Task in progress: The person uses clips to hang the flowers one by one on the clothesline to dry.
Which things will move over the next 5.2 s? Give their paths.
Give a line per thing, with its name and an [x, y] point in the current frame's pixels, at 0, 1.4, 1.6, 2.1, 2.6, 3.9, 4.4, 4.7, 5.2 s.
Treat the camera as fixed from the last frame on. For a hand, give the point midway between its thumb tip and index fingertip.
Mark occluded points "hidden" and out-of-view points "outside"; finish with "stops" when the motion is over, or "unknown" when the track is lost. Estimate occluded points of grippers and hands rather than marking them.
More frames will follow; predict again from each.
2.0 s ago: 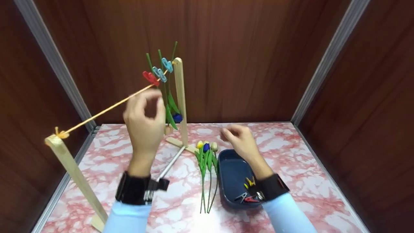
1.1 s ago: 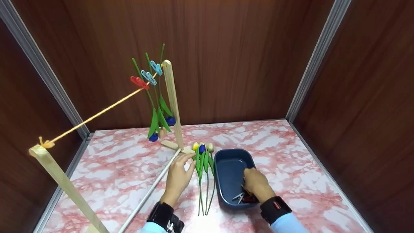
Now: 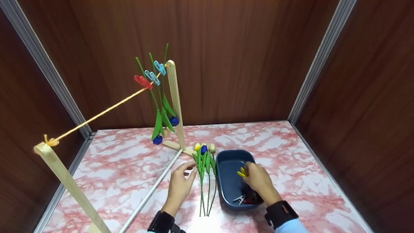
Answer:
yellow clothespin: [242, 173] [203, 156] [202, 157] [202, 155] [196, 160] [179, 152] [173, 134] [170, 116] [132, 74]
yellow tulip: [201, 179] [201, 179] [201, 179] [201, 179] [201, 179] [194, 167] [199, 137] [195, 122] [169, 109]
left hand: [200, 164] [207, 154] [206, 154] [207, 153] [199, 153] [182, 143] [177, 126] [172, 107] [133, 59]
right hand: [248, 173] [208, 159] [207, 160] [207, 159] [203, 160] [197, 161] [201, 134] [197, 120] [172, 106]

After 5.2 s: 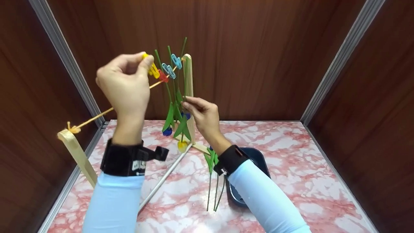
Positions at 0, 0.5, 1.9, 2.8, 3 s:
yellow clothespin: [152, 67] [148, 70] [152, 83] [154, 88] [153, 87]
yellow tulip: [183, 104] [160, 100] stops
left hand: [153, 52] [148, 55] [152, 76] [152, 78] [148, 71]
right hand: [187, 100] [163, 97] [161, 97] [161, 98] [165, 98]

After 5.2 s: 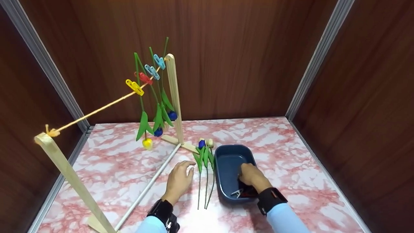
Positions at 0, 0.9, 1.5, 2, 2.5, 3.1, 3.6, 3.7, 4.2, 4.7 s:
orange clothespin: [233, 165] [214, 152] [206, 151] [204, 149] [200, 147] [189, 147] [183, 145] [183, 145] [182, 145] [176, 135]
blue tulip: [200, 173] [200, 173] [200, 173] [200, 173] [200, 173] [200, 173] [200, 173] [199, 173] [194, 168] [197, 145]
left hand: [198, 164] [212, 148] [211, 148] [210, 147] [206, 143] [191, 139] [185, 136] [185, 137] [184, 136] [178, 127]
right hand: [243, 173] [217, 150] [212, 154] [210, 152] [206, 151] [200, 145] [202, 169] [201, 173] [201, 170] [198, 140]

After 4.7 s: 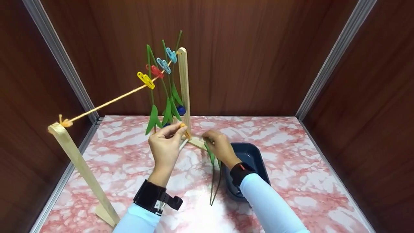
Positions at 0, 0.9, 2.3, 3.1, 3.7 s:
orange clothespin: [186, 131] [174, 106] [131, 81] [133, 86] hidden
blue tulip: [206, 141] [200, 115] [138, 105] [139, 106] hidden
left hand: [187, 123] [177, 95] [131, 67] [137, 76] unknown
right hand: [206, 137] [200, 113] [143, 101] [143, 100] unknown

